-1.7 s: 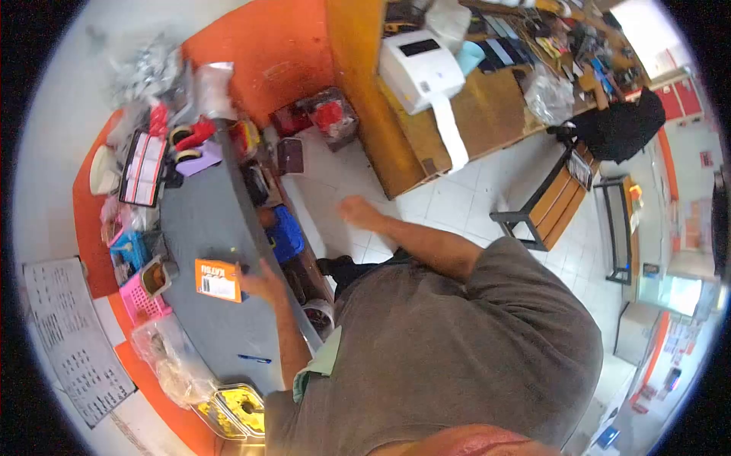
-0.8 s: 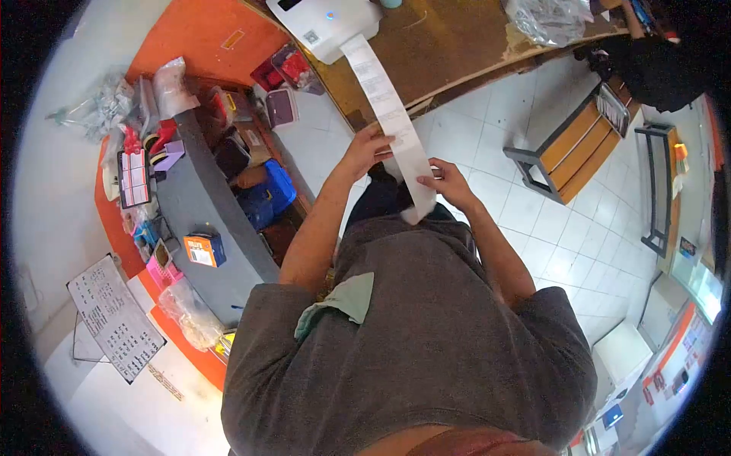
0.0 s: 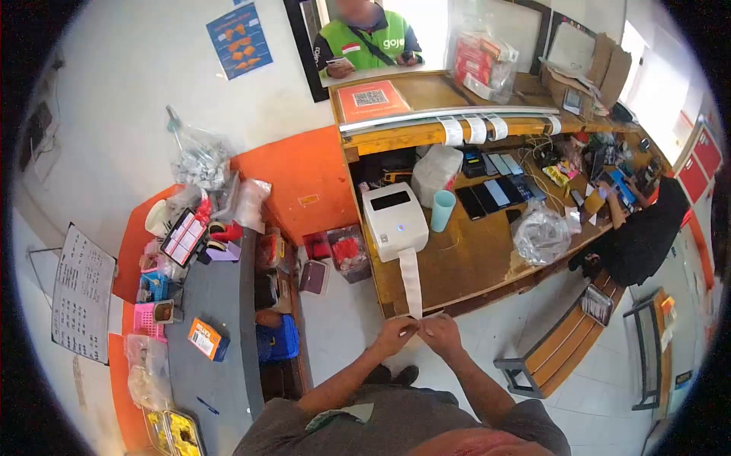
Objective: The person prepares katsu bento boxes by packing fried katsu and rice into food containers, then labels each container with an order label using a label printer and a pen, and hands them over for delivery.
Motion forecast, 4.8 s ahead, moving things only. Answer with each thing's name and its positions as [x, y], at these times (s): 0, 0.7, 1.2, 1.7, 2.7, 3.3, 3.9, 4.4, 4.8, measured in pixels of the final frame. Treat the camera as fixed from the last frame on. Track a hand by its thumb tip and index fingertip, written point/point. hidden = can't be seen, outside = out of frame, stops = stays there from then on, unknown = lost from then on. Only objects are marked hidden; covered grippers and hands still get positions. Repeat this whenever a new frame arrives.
small folded white label: hidden hidden [410, 289] [457, 223] [475, 222] [363, 302] [345, 315] [259, 340] [224, 319]
white order receipt with QR code: [497, 128] [497, 128] [497, 128] [497, 128] [515, 107] [388, 93] [381, 93] [368, 85] hidden
left hand: [417, 330]/[419, 325] [401, 311]/[414, 307] [415, 295]/[419, 290] [459, 227]/[460, 224] [481, 227]/[478, 224] [370, 306]/[367, 300] [346, 315]/[347, 310] [258, 344]/[264, 339] [216, 328]/[226, 321]
right hand: [422, 328]/[422, 324] [411, 336]/[411, 327] [421, 283]/[424, 280] [474, 217]/[476, 207] [524, 98]/[521, 90] [377, 99]/[385, 88] [373, 100]/[385, 91] [359, 83]/[374, 76] [221, 312]/[215, 303]

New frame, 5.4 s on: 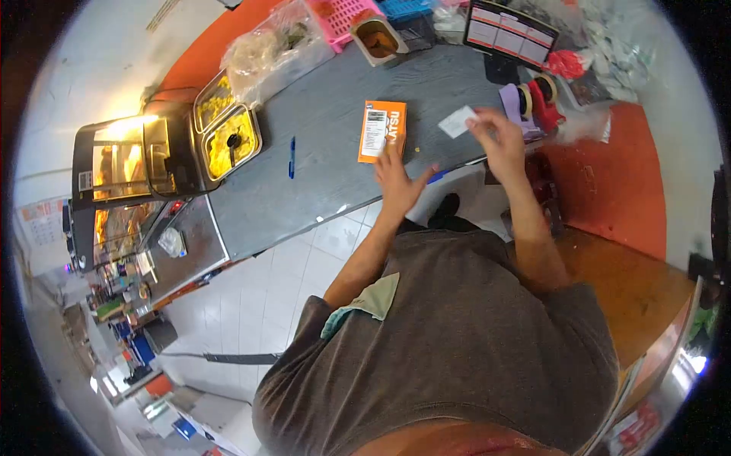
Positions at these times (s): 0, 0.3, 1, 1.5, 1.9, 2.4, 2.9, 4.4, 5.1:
orange katsu box with order label: [383, 130] [383, 129] [384, 128] [384, 128] [385, 127] [366, 120] [317, 101] [319, 107] [319, 107]
small folded white label: [458, 122] [416, 132] [404, 136] [402, 136] hidden hidden hidden hidden hidden
left hand: [434, 170]/[397, 138] [405, 152]/[381, 135] [401, 152]/[377, 132] [401, 154]/[377, 133] [400, 155]/[379, 129] [389, 121]/[368, 106] [333, 86]/[301, 89] [474, 349]/[487, 344] [501, 395]/[509, 389]
right hand: [468, 125]/[467, 121] [417, 126]/[419, 127] [397, 143]/[412, 122] [404, 131]/[407, 135] [414, 127]/[422, 121] [472, 154]/[473, 151] [431, 158]/[433, 149] [463, 384]/[477, 388] [521, 424]/[522, 433]

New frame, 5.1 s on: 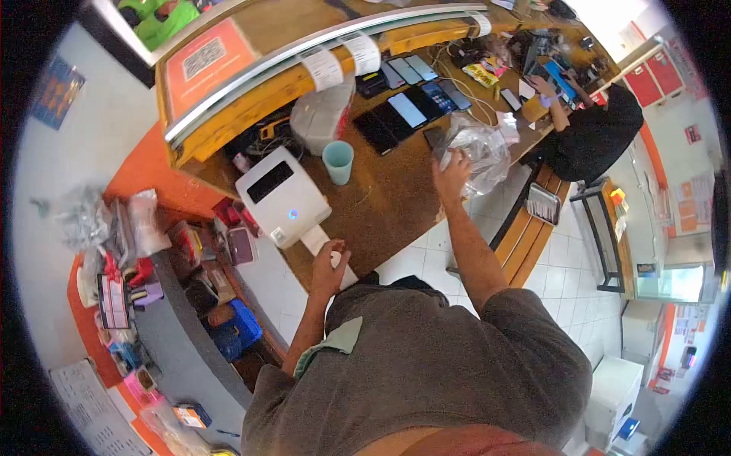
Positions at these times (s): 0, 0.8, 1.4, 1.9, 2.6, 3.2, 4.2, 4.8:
large empty clear plastic bag: [477, 156] [480, 148] [400, 282] [345, 423] [168, 334] hidden hidden hidden
curled white sticker label: [447, 161] [458, 145] [372, 311] outside [299, 423] hidden hidden hidden
left hand: [349, 254]/[342, 244] [460, 165]/[450, 148] [390, 316]/[382, 307] outside [293, 423]/[297, 421] [207, 360]/[209, 360] [196, 272]/[200, 278] [225, 247]/[223, 244]
right hand: [435, 161]/[452, 150] [465, 164]/[457, 156] [393, 311]/[383, 288] [354, 383]/[341, 369] [166, 272]/[165, 260] [182, 258]/[178, 248] [198, 260]/[202, 276] [254, 217]/[255, 221]

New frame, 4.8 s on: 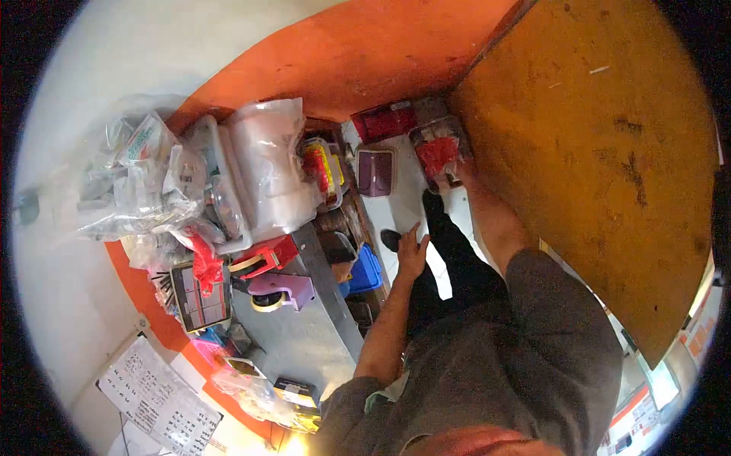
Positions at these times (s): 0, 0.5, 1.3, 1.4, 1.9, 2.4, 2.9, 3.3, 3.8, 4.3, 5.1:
left hand: [427, 238]/[416, 223] [399, 318]/[405, 306] [432, 355]/[433, 347] [439, 362]/[441, 353] [469, 386]/[471, 378] [459, 442]/[458, 437] outside outside outside outside outside
right hand: [441, 172]/[439, 177] [452, 238]/[450, 237] [453, 380]/[456, 368] [465, 376]/[466, 365] [442, 400]/[440, 388] outside outside outside outside outside outside

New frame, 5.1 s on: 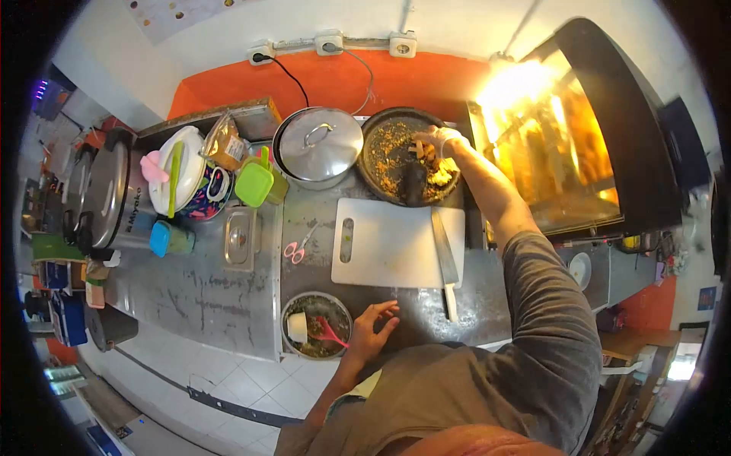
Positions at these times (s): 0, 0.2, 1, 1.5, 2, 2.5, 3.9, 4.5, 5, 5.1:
small fried chicken scrap: [427, 152] [428, 150] [439, 133] [494, 325] [539, 388] [496, 408] [511, 361] [510, 372] [551, 381] [544, 387]
clear plastic bag of fried chicken pieces: hidden hidden hidden hidden hidden [493, 288] [504, 304] [530, 322] [547, 386] [547, 396]
left hand: [398, 320]/[396, 301] [391, 301]/[390, 288] [406, 310]/[407, 298] [460, 349]/[465, 339] [510, 380]/[511, 375] [480, 303]/[478, 294] [501, 305]/[500, 298] [525, 336]/[523, 333] [555, 382]/[547, 374] [567, 390]/[555, 383]
right hand: [438, 154]/[414, 137] [435, 160]/[410, 144] [427, 137]/[429, 126] [486, 329]/[491, 314] [533, 389]/[539, 383] [494, 407]/[498, 403] [508, 361]/[511, 356] [508, 372]/[510, 365] [547, 383]/[551, 378] [541, 392]/[543, 384]

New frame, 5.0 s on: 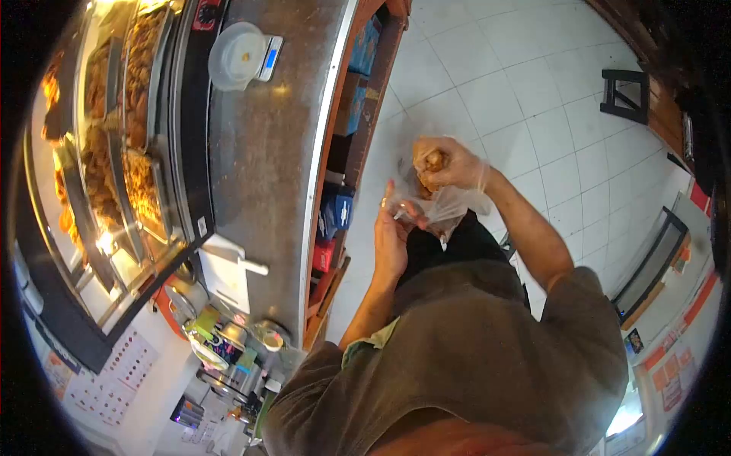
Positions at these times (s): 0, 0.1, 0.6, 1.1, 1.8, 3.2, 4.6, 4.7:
small fried chicken scrap: [434, 161] [426, 193] [228, 252] hidden hidden hidden hidden hidden
clear plastic bag of fried chicken pieces: [425, 188] [441, 202] [262, 225] [229, 199] stops
golden fried katsu piece: hidden hidden hidden hidden hidden hidden [145, 186] [162, 179]
left hand: [380, 213]/[392, 181] [365, 252]/[393, 202] [198, 408]/[192, 349] [189, 294]/[192, 273] unknown
right hand: [428, 177]/[421, 164] [425, 209]/[411, 198] [243, 241]/[229, 204] [201, 233]/[175, 224] unknown

